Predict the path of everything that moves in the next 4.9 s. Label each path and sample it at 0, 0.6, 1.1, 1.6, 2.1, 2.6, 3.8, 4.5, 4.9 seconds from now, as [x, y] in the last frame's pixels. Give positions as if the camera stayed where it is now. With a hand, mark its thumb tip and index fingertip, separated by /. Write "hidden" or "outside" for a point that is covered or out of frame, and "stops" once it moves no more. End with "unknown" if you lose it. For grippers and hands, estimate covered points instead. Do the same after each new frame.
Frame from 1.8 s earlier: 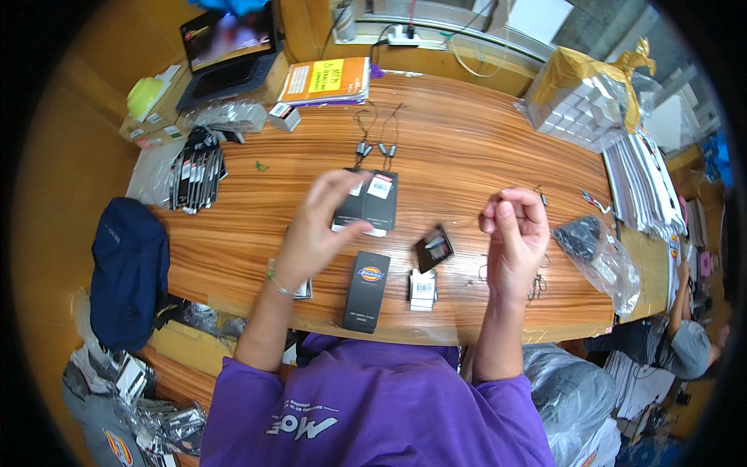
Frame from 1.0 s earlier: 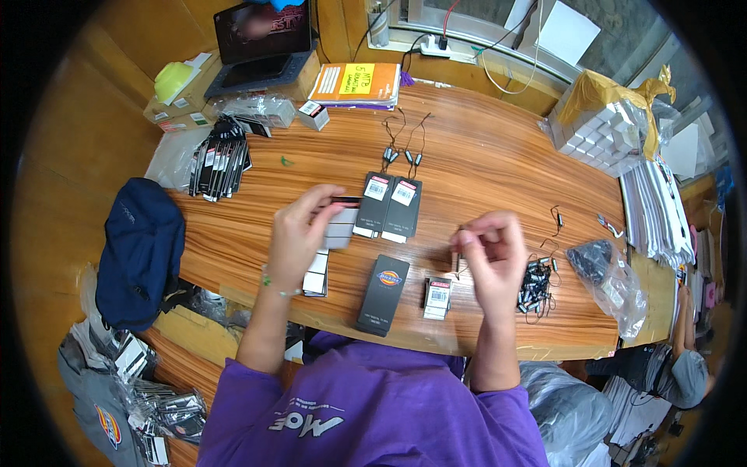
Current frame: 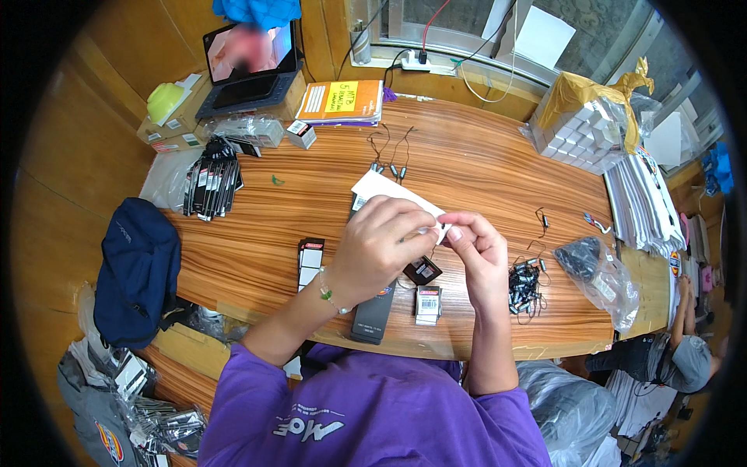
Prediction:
black hang tag with barcode label: [421, 271] [404, 238] [432, 241] [422, 228] [415, 263] [416, 261] [426, 251] [389, 222] [391, 223]
narrow white and black tag: [394, 196] [419, 266] [451, 280] hidden hidden hidden hidden hidden hidden
black cord with plastic seal: hidden [470, 226] [473, 225] [447, 222] [429, 233] [432, 244] [486, 208] [402, 170] [394, 173]
left hand: [424, 246]/[429, 239] [423, 230]/[424, 224] [443, 255]/[445, 232] [415, 231]/[414, 220] [418, 235]/[427, 219] [419, 244]/[430, 235] [431, 241]/[446, 211] [391, 212]/[391, 189] [333, 231]/[316, 200]
right hand: [450, 231]/[446, 221] [532, 209]/[526, 208] [525, 209]/[521, 204] [485, 212]/[482, 206] [447, 241]/[451, 229] [439, 248]/[450, 239] [514, 186]/[499, 196] [414, 93]/[407, 102] [401, 124]/[399, 132]

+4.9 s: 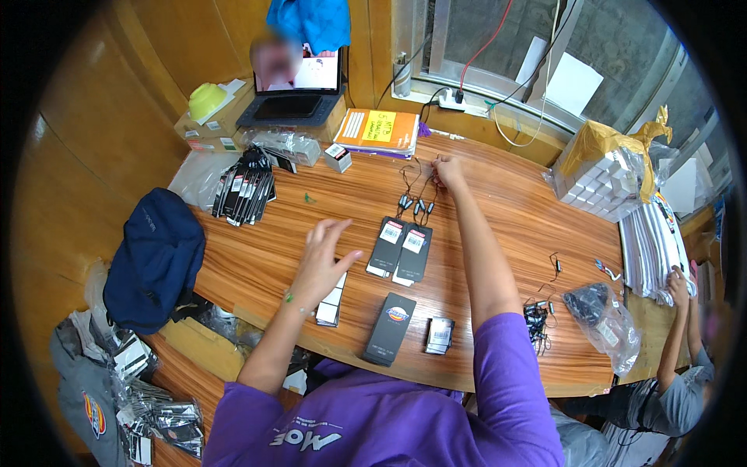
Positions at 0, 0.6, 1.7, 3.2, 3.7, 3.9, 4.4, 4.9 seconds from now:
black hang tag with barcode label: [390, 329] [390, 329] [394, 324] [422, 322] [421, 326] [425, 327] [460, 339] [489, 356]
small barcode tag: [439, 335] [439, 335] [450, 324] [423, 310] [424, 314] [429, 315] [468, 333] [496, 352]
left hand: [360, 255]/[348, 224] [340, 287]/[337, 250] [390, 320]/[394, 291] [408, 313]/[413, 291] [412, 318]/[417, 298] [421, 319]/[426, 300] [462, 332]/[470, 320] [494, 349]/[501, 344]
right hand: [433, 159]/[430, 166] [451, 198]/[452, 190] [448, 319]/[451, 310] [512, 313]/[518, 312] [513, 309]/[520, 304] [531, 299]/[533, 297] [540, 306]/[556, 289] [548, 296]/[553, 288]

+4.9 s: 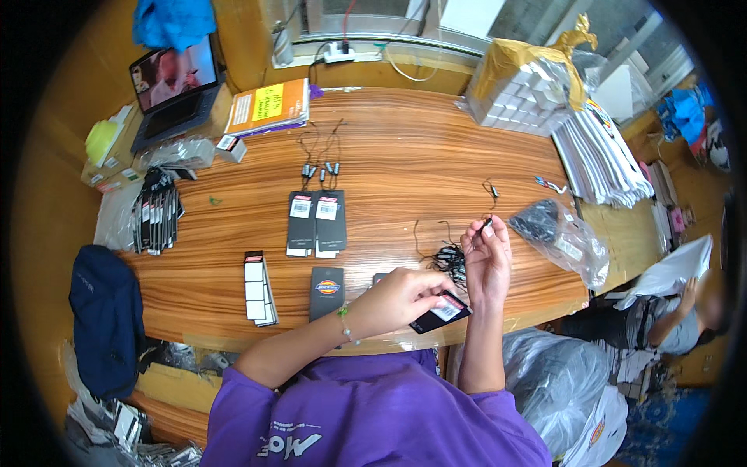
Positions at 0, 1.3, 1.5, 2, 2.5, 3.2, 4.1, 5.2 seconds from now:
black hang tag with barcode label: [440, 312] [427, 332] [430, 350] [412, 346] [407, 348] [406, 311] [397, 237] [401, 234]
small barcode tag: [446, 306] [436, 323] [439, 345] [420, 342] [415, 344] [410, 306] [393, 245] hidden
black cord with plastic seal: [486, 224] [446, 284] [439, 294] [448, 287] [468, 280] hidden [436, 229] hidden
left hand: [444, 302]/[451, 293] [431, 322]/[443, 309] [430, 340]/[444, 329] [413, 338]/[427, 329] [407, 341]/[420, 333] [401, 301]/[412, 288] [389, 251]/[386, 230] [393, 247]/[394, 238]
right hand: [490, 229]/[493, 219] [442, 293]/[430, 292] [444, 285]/[424, 292] [477, 253]/[460, 257] [517, 244]/[501, 236] [562, 247]/[546, 224] [408, 240]/[413, 239] [405, 237]/[413, 238]

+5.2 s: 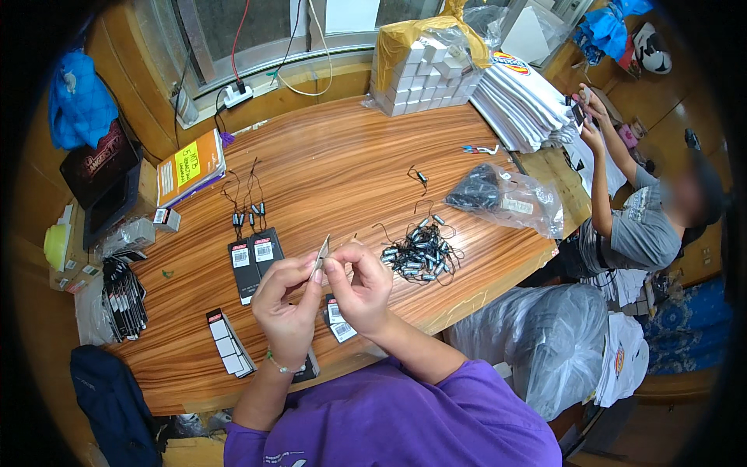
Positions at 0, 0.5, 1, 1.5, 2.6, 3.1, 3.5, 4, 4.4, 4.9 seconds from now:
black hang tag with barcode label: [320, 259] [320, 260] [309, 248] [298, 240] [321, 265] [286, 308] [291, 297] [298, 283] [304, 294] [297, 292]
black cord with plastic seal: hidden hidden hidden [352, 274] [353, 229] [291, 254] hidden hidden hidden [320, 237]
narrow white and black tag: [226, 341] [226, 341] [226, 341] [226, 341] [227, 340] [268, 278] [282, 278] [266, 267] [255, 258] [241, 247]
left hand: [317, 273]/[313, 265] [318, 275]/[312, 264] [318, 272]/[323, 262] [330, 288]/[337, 277] [221, 329]/[205, 307] [269, 264]/[259, 252] [286, 264]/[278, 248] [288, 270]/[285, 255] [292, 269]/[290, 259] [293, 270]/[298, 258]
right hand: [326, 260]/[332, 258] [327, 259]/[334, 260] [338, 258]/[330, 233] [341, 247]/[338, 253] [359, 214]/[357, 205] [295, 259]/[290, 247] [299, 258]/[301, 255] [303, 261]/[309, 244] [313, 254]/[308, 237] [340, 202]/[335, 206]

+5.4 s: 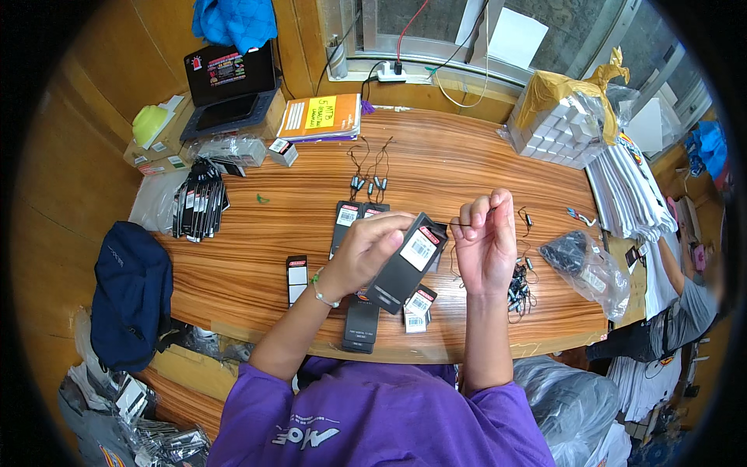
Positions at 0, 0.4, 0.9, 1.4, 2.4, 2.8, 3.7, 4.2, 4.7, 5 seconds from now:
black hang tag with barcode label: [406, 264] [410, 256] [422, 245] [423, 268] [416, 270] [416, 271] [399, 281] [398, 287] [408, 273] [396, 267]
small barcode tag: [421, 246] [418, 248] hidden hidden hidden hidden hidden hidden [409, 256] [399, 249]
black cord with plastic seal: [452, 226] [421, 247] [416, 237] [422, 241] [419, 241] [420, 240] [426, 263] [448, 237] [469, 211] [456, 206]
left hand: [413, 242]/[419, 227] [408, 244]/[411, 236] [414, 244]/[414, 229] [418, 249]/[420, 234] [413, 248]/[416, 232] [412, 247]/[416, 233] [417, 263]/[422, 253] [419, 254]/[420, 233] [435, 269]/[423, 213] [423, 256]/[420, 210]
right hand: [510, 201]/[498, 203] [518, 204]/[505, 205] [459, 231]/[457, 219] [441, 242]/[448, 232] [442, 239]/[452, 230] [440, 240]/[451, 231] [431, 265]/[440, 254] [414, 256]/[409, 242] [462, 212]/[451, 218] [499, 159]/[486, 171]

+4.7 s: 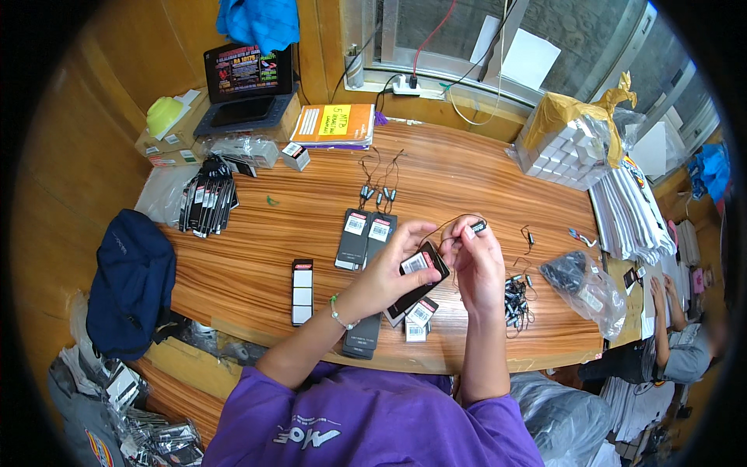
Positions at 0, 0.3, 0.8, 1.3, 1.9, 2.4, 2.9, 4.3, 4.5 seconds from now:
black hang tag with barcode label: [414, 283] [404, 276] [378, 212] [361, 224] [354, 238] [353, 241] [355, 234] stops
small barcode tag: [417, 266] [407, 258] [382, 198] [363, 207] [356, 223] [354, 225] [359, 208] [358, 214] [360, 216]
black cord with plastic seal: [477, 226] [465, 221] [419, 161] [388, 167] [371, 187] [368, 193] [373, 181] [367, 191] [367, 192]
left hand: [441, 280]/[432, 226] [429, 267]/[430, 223] [394, 195]/[395, 182] [372, 202]/[370, 190] [361, 219]/[357, 206] [349, 237]/[339, 211] [342, 269]/[337, 245] [339, 276]/[345, 266] [334, 279]/[342, 269]
right hand: [471, 227]/[459, 233] [508, 178]/[496, 189] [481, 99]/[473, 105] [432, 99]/[422, 104] [394, 118]/[385, 124] [378, 136]/[372, 142] [389, 146]/[390, 137] [376, 203]/[377, 201] [375, 205]/[377, 204]

